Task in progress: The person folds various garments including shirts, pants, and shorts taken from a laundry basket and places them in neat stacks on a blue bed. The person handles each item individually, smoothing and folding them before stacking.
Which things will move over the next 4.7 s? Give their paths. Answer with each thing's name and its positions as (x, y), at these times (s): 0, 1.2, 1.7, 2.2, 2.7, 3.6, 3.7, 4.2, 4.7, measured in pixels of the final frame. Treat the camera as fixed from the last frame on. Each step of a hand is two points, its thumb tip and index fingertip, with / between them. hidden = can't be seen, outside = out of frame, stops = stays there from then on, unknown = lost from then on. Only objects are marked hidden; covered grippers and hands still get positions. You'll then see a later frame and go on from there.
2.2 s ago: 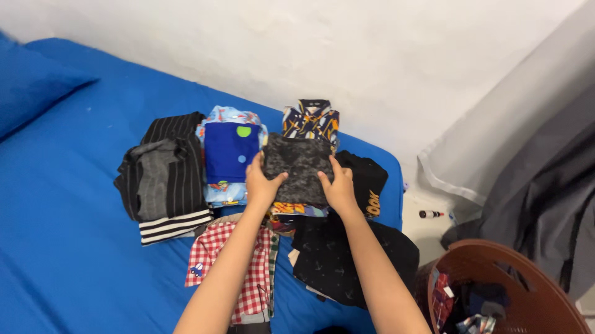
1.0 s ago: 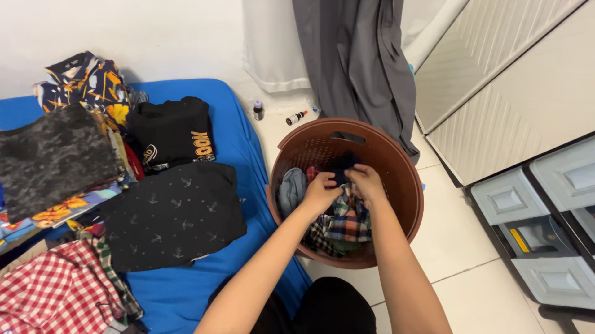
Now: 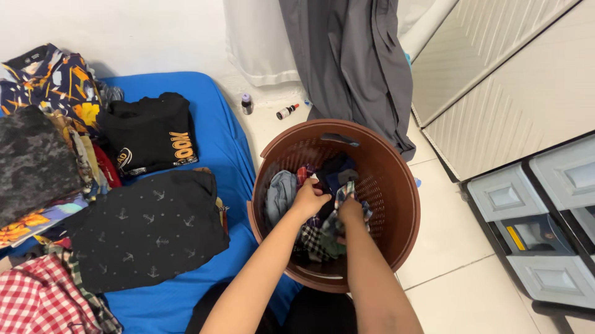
orange, green and navy plaid shirt: (348, 206) (332, 210) (307, 255) (269, 290) outside outside outside outside outside
left hand: (329, 196)/(315, 181) (306, 162)/(349, 182) (310, 180)/(325, 181) (301, 233)/(306, 219) outside outside outside outside outside/(153, 328)
right hand: (335, 214)/(350, 197) (345, 217)/(329, 204) (350, 317)/(299, 305) (432, 309)/(403, 289) outside outside/(342, 316) outside/(332, 310) outside outside

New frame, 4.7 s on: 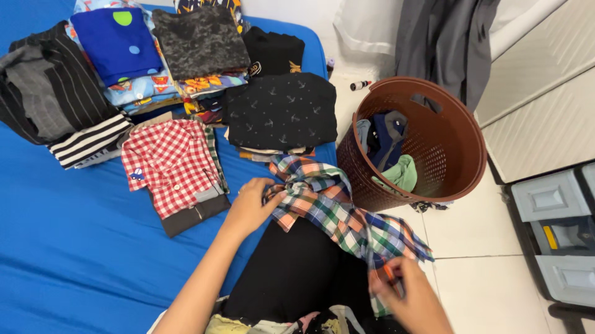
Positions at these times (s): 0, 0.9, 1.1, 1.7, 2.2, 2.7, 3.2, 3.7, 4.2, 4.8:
orange, green and navy plaid shirt: (344, 218) (327, 241) (332, 240) (342, 244) (337, 243) (337, 244) (333, 243) (329, 246) (335, 238) (335, 247)
left hand: (284, 196)/(270, 185) (260, 273)/(239, 274) (253, 274)/(243, 268) (283, 250)/(268, 226) (270, 236)/(269, 226) (264, 246)/(275, 241) (288, 243)/(288, 235) (310, 189)/(302, 182) (308, 184)/(309, 183) (263, 266)/(267, 259)
right hand: (376, 283)/(389, 269) (414, 266)/(414, 262) (421, 266)/(430, 254) (278, 193)/(277, 177) (399, 228)/(401, 221) (404, 254)/(404, 236) (371, 266)/(365, 254) (372, 211)/(365, 190) (390, 204)/(389, 193) (406, 274)/(405, 269)

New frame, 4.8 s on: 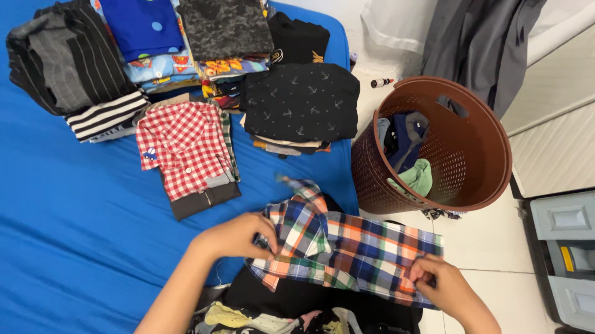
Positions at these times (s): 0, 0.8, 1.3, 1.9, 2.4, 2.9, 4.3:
orange, green and navy plaid shirt: (346, 249) (336, 243) (337, 245) (343, 238) (344, 245) (362, 243) (333, 187)
left hand: (271, 261)/(276, 254) (280, 212)/(277, 200) (277, 197)/(274, 192) (274, 195)/(282, 196) (294, 208)/(287, 194) (303, 200)/(293, 191) (282, 168)/(290, 149)
right hand: (417, 283)/(415, 279) (298, 177)/(300, 175) outside (409, 258)/(424, 246) (427, 253)/(434, 254) (444, 246)/(455, 238) (338, 207)/(335, 208)

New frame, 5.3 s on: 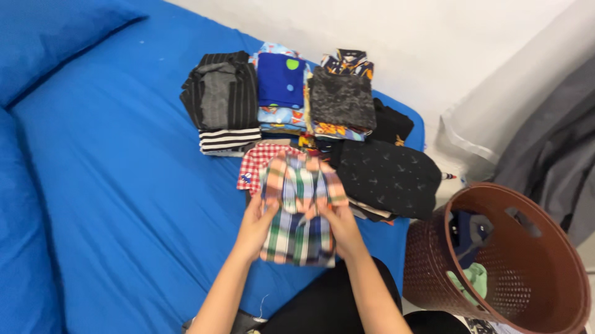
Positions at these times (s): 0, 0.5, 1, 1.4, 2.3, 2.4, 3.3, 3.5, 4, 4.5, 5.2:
orange, green and navy plaid shirt: (299, 209) (282, 185) (279, 172) stops
navy shirt with gray collar: (470, 237) (470, 237) (470, 237) (470, 237) (463, 239) (475, 236) (486, 243) (489, 253) (362, 215) (277, 180) (267, 177)
left hand: (278, 202)/(278, 184) (266, 187)/(249, 181) (351, 203)/(348, 188) (470, 238)/(472, 223) (466, 226)/(457, 221) (477, 223)/(459, 223) (491, 220)/(488, 217) (493, 232)/(495, 228) (347, 202)/(346, 184) (264, 173)/(253, 161) (267, 174)/(236, 146)
right hand: (318, 203)/(317, 193) (296, 190)/(308, 183) (372, 210)/(370, 199) (492, 229)/(494, 223) (471, 244)/(477, 237) (484, 243)/(482, 239) (529, 246)/(512, 252) (524, 257)/(516, 258) (401, 227)/(420, 193) (297, 176)/(313, 155) (310, 197)/(319, 175)

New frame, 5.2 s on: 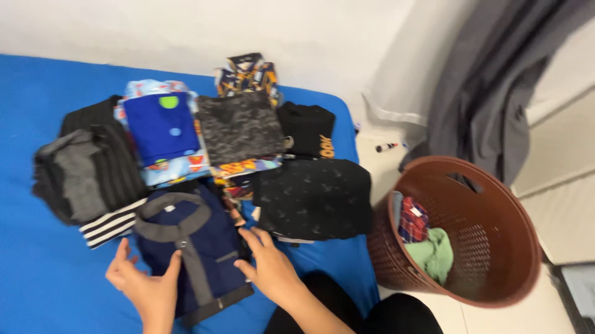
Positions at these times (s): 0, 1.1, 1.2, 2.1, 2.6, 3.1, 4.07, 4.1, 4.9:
navy shirt with gray collar: (189, 249) (211, 251) stops
red and navy plaid shirt: (413, 219) (418, 215) (412, 222) (415, 219) (429, 201) (443, 241) (200, 223) (198, 224) (177, 228)
left hand: (181, 253)/(124, 241) (416, 208)/(409, 196) (413, 208)/(404, 196) (413, 214)/(401, 204) (426, 196)/(422, 197) (439, 238)/(434, 215) (165, 224)/(147, 205) (163, 219)/(146, 203) (267, 239)/(240, 213)
right hand: (238, 266)/(242, 233) (394, 240)/(421, 218) (395, 249)/(421, 222) (417, 224)/(421, 216) (426, 233)/(428, 210) (476, 235)/(460, 228) (222, 213)/(217, 200) (214, 212)/(212, 200) (321, 241)/(314, 221)

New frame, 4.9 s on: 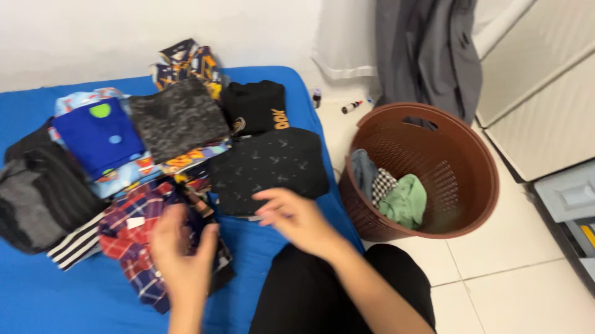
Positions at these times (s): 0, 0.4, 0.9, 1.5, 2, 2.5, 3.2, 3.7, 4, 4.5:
gray-blue garment: (363, 172) (363, 172) (363, 172) (363, 172) (363, 172) (365, 164) (379, 150) (451, 133) (438, 189) (347, 323)
left hand: (215, 227)/(179, 208) (406, 179)/(403, 161) (395, 174)/(388, 154) (390, 177)/(379, 154) (383, 180)/(369, 157) (376, 177)/(364, 157) (371, 170)/(354, 150) (405, 186)/(362, 112) (377, 222)/(377, 170) (330, 250)/(341, 232)
right hand: (269, 215)/(260, 197) (408, 146)/(404, 133) (390, 178)/(391, 161) (380, 195)/(383, 161) (383, 193)/(381, 173) (376, 193)/(380, 171) (385, 167)/(378, 146) (429, 139)/(410, 116) (421, 163)/(394, 130) (366, 226)/(346, 173)

